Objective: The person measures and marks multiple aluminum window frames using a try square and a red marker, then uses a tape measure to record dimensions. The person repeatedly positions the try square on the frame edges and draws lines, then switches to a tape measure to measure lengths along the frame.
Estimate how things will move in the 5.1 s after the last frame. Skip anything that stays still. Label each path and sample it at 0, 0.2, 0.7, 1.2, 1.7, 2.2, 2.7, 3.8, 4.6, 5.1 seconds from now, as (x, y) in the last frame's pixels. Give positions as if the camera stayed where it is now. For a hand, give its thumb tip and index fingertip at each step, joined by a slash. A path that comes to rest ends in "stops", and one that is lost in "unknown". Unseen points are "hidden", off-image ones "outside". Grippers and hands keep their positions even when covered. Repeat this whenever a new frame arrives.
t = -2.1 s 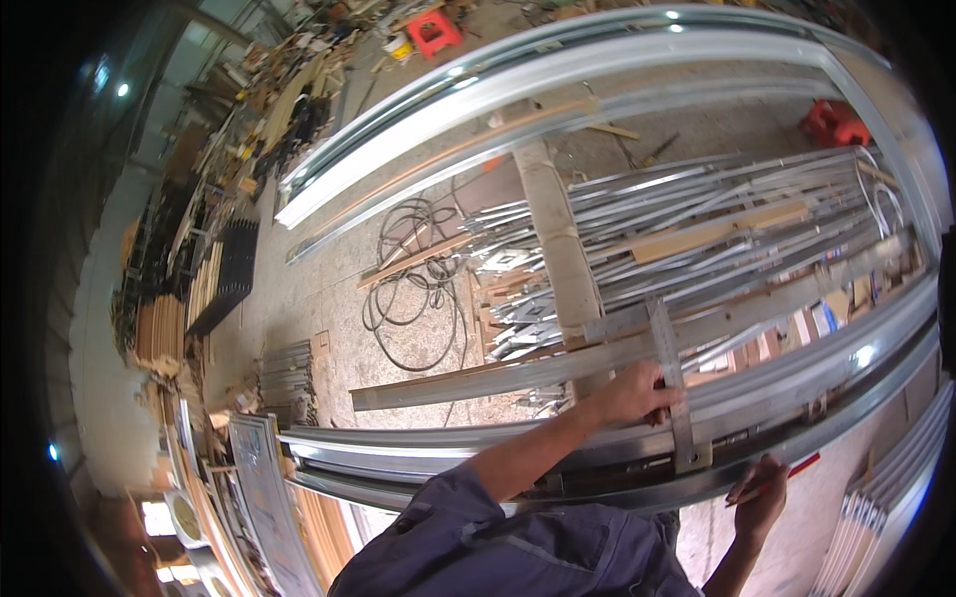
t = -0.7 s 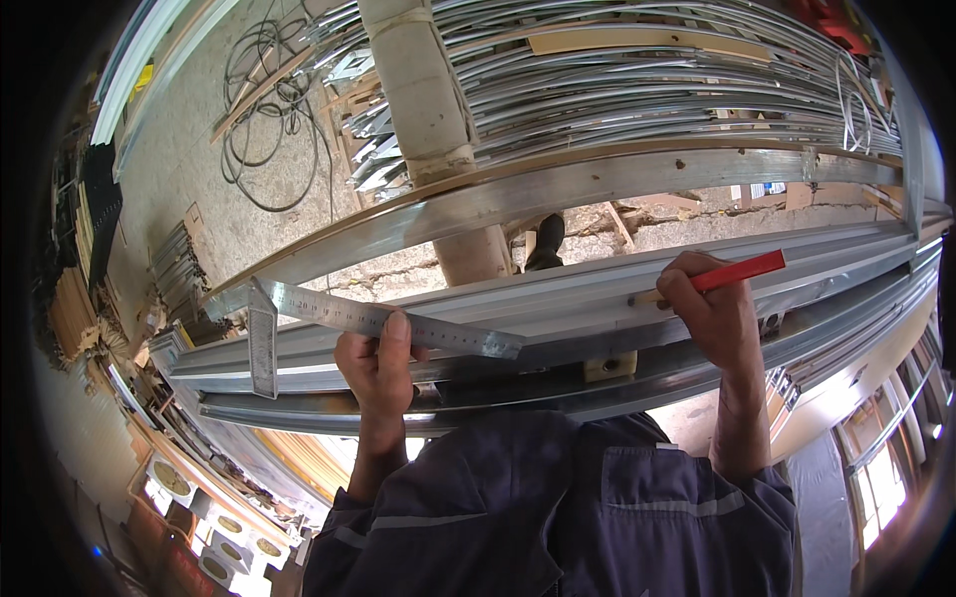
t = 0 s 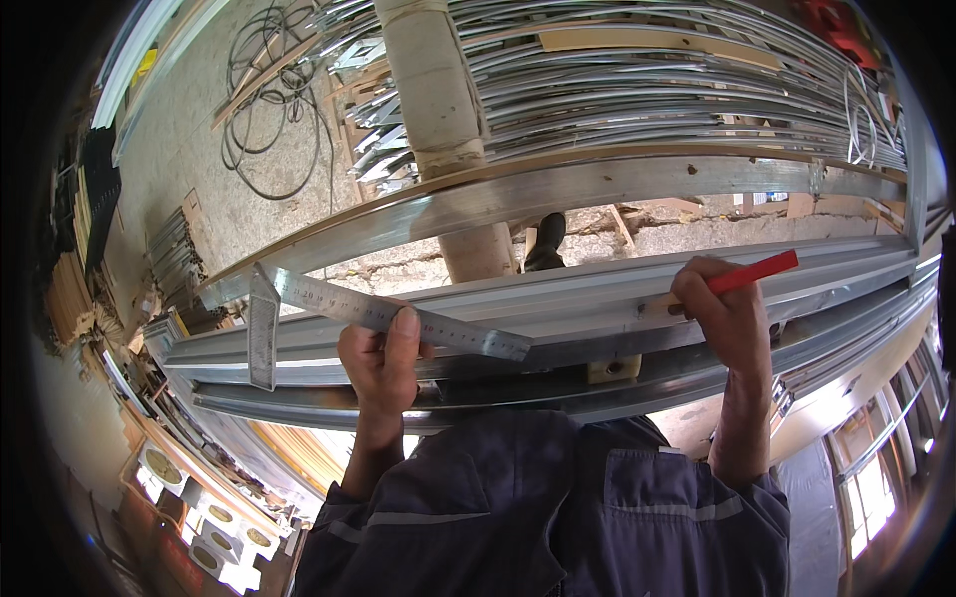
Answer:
steel try square: (356, 309) (353, 307) (358, 256) (355, 256) (436, 321) (452, 371) (543, 389) (557, 391) (385, 452) (377, 460)
red carpenter pencil: (729, 282) (740, 274) (782, 269) (586, 336) (541, 388) (601, 404) (669, 394) (704, 397) (436, 423) (413, 444)
left hand: (405, 314)/(414, 314) (412, 312)/(420, 315) (439, 301)/(447, 300) (436, 291)/(446, 289) (482, 361)/(483, 362) (488, 401)/(492, 400) (544, 423)/(546, 413) (486, 455)/(488, 440) (366, 469)/(362, 460) (368, 466)/(366, 460)
right hand: (682, 276)/(677, 290) (707, 260)/(694, 277) (742, 251)/(717, 269) (578, 352)/(558, 323) (529, 410)/(522, 391) (579, 416)/(568, 411) (643, 406)/(630, 399) (674, 393)/(667, 396) (428, 432)/(430, 423) (402, 452)/(399, 437)

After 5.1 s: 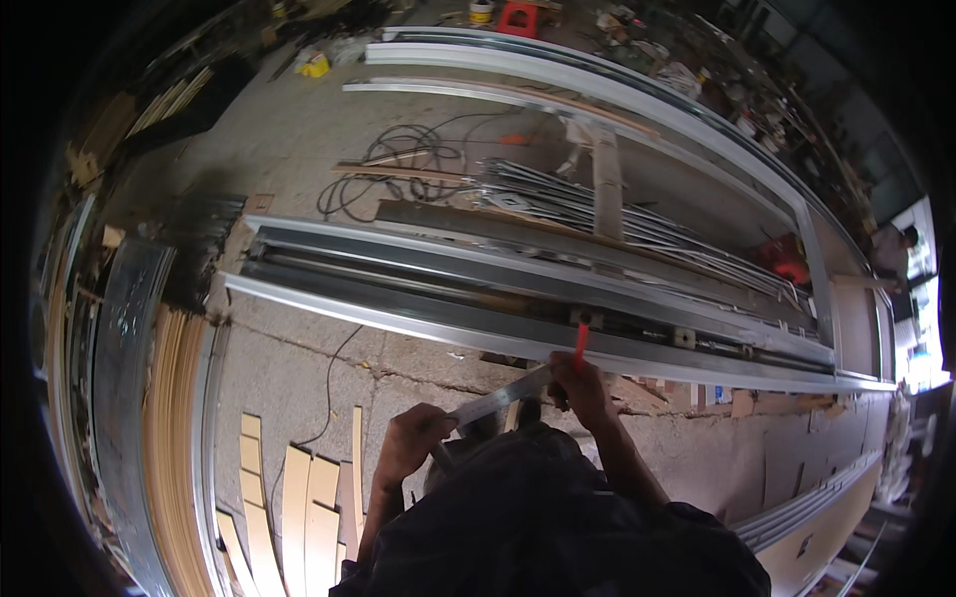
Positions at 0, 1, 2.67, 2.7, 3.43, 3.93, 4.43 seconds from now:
steel try square: (485, 406) (545, 399) (760, 450) (765, 449) (815, 404) (829, 360) (842, 344)
red carpenter pencil: (580, 351) (569, 449) hidden hidden (737, 504) (753, 475) (810, 418)
left hand: (451, 425)/(447, 422) (512, 429)/(516, 436) (755, 454)/(750, 455) (760, 454)/(755, 455) (812, 412)/(810, 411) (832, 373)/(830, 370) (836, 390)/(831, 388)
right hand: (558, 365)/(548, 364) (562, 459)/(559, 456) (629, 541)/(622, 542) (627, 541)/(621, 541) (736, 507)/(732, 502) (753, 474)/(749, 472) (812, 426)/(811, 426)

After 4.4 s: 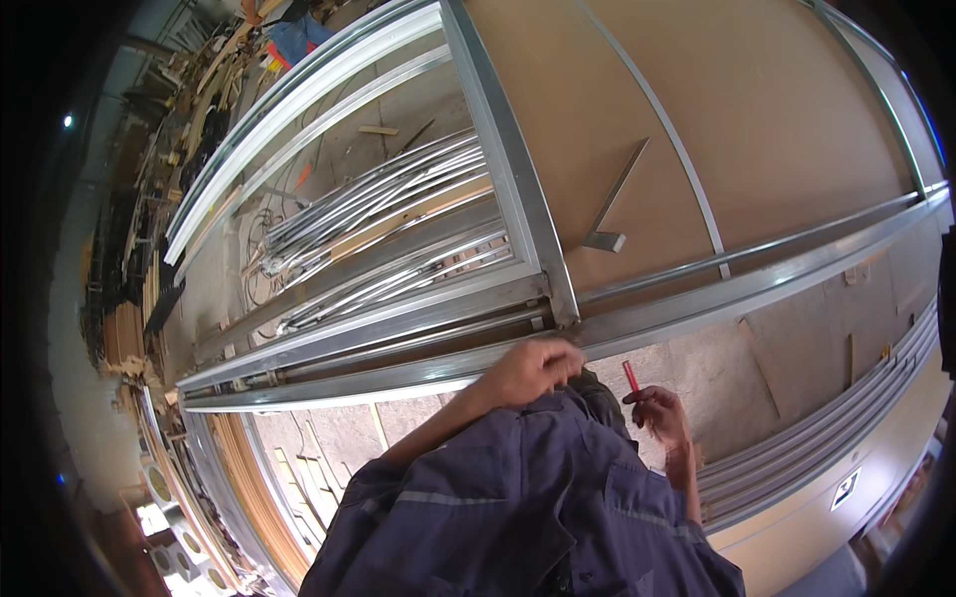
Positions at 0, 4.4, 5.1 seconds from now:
red carpenter pencil: (633, 384) (443, 402) (510, 429)
left hand: (574, 364)/(578, 352) (440, 411)/(440, 409) (513, 413)/(535, 422)

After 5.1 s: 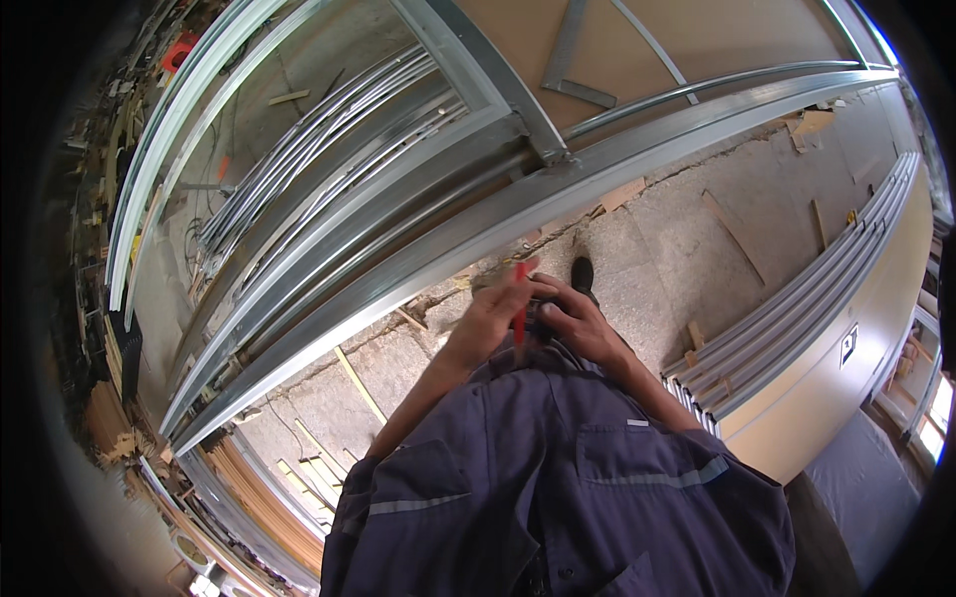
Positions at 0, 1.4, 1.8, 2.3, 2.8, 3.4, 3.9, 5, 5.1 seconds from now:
red carpenter pencil: (520, 306) (649, 357) (654, 363) (663, 355) (654, 373) (658, 371) (668, 344) (753, 199) (740, 173)
blue tape measure: (541, 318) (564, 254) (565, 222) (575, 192) (576, 195) (591, 201) (638, 267) (571, 291) (564, 296)
cardboard sheet with handwritten notes: hidden (618, 181) (618, 181) (614, 182) (616, 183) (622, 182) (684, 236) (662, 124) (635, 110)
left hand: (519, 283)/(546, 291) (577, 237)/(571, 239) (574, 206)/(572, 211) (579, 178)/(575, 185) (582, 183)/(578, 189) (597, 185)/(597, 193) (649, 250)/(646, 261) (584, 240)/(587, 266) (577, 250)/(577, 268)
right hand: (548, 309)/(537, 279) (642, 354)/(634, 352) (646, 362)/(639, 360) (652, 353)/(648, 351) (643, 371)/(639, 370) (647, 368)/(643, 368) (664, 336)/(650, 340) (731, 195)/(719, 202) (716, 170)/(705, 181)

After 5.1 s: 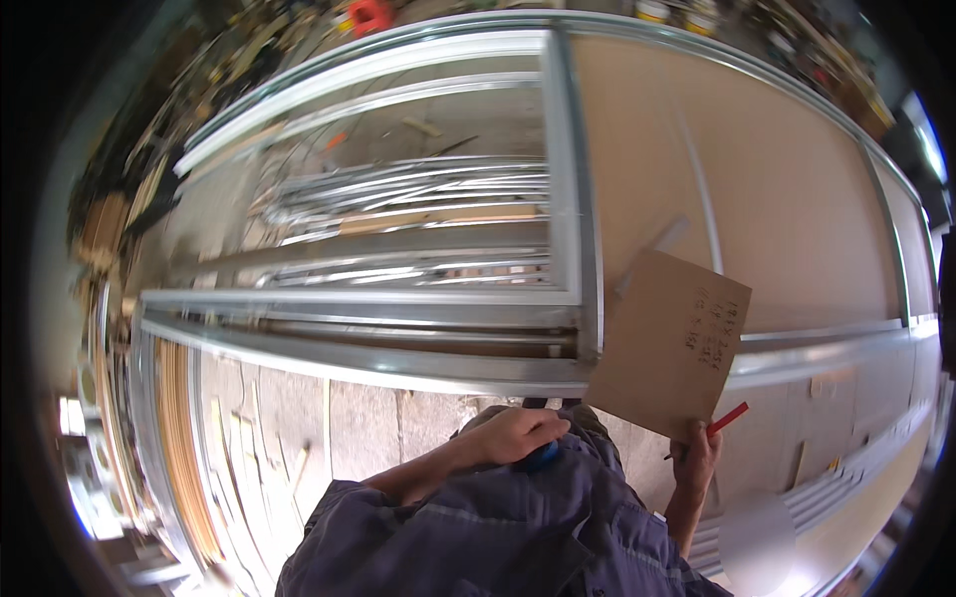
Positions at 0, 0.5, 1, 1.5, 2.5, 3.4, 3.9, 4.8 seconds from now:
red carpenter pencil: (719, 425) (719, 315) (558, 192) (482, 217) (494, 254) (458, 358) (535, 396) (557, 338)
blue tape measure: (538, 454) (508, 433) hidden hidden hidden (433, 400) (545, 438) (523, 475)
cardboard sheet with handwritten notes: (669, 345) (636, 270) (470, 210) (427, 224) (447, 241) (433, 240) stops
left hand: (565, 429)/(558, 439) (531, 435)/(523, 422) (482, 424)/(485, 414) (413, 424)/(425, 423) (411, 402)/(420, 402) (448, 408)/(419, 365) (573, 437)/(503, 405) (495, 481)/(500, 449)
right hand: (701, 416)/(689, 420) (687, 338)/(686, 319) (539, 214)/(546, 230) (473, 231)/(480, 232) (503, 261)/(512, 271) (451, 387)/(452, 398) (548, 425)/(538, 422) (560, 371)/(550, 371)

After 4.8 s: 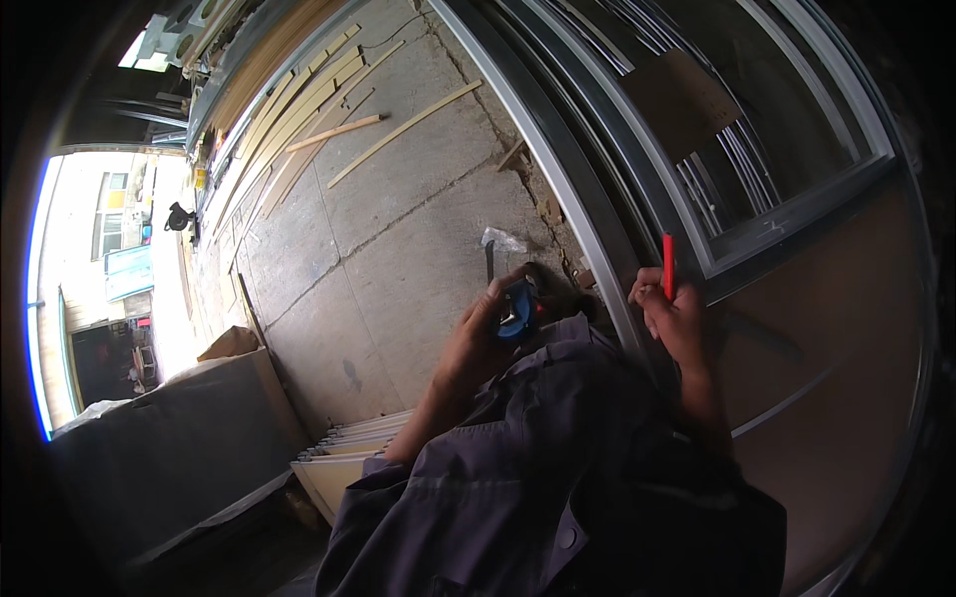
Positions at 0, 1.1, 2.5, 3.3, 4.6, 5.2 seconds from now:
red carpenter pencil: (668, 272) (691, 279) (724, 225) (731, 218) (739, 213) (745, 219)
blue tape measure: (512, 310) (571, 349) (580, 337) (585, 338) stops
left hand: (494, 285)/(524, 273) (593, 321)/(601, 317) (603, 304)/(601, 310) stops
right hand: (637, 291)/(632, 281) (674, 301)/(675, 290) (725, 237)/(724, 231) (728, 231)/(728, 228) (732, 228)/(731, 226) (739, 233)/(731, 224)

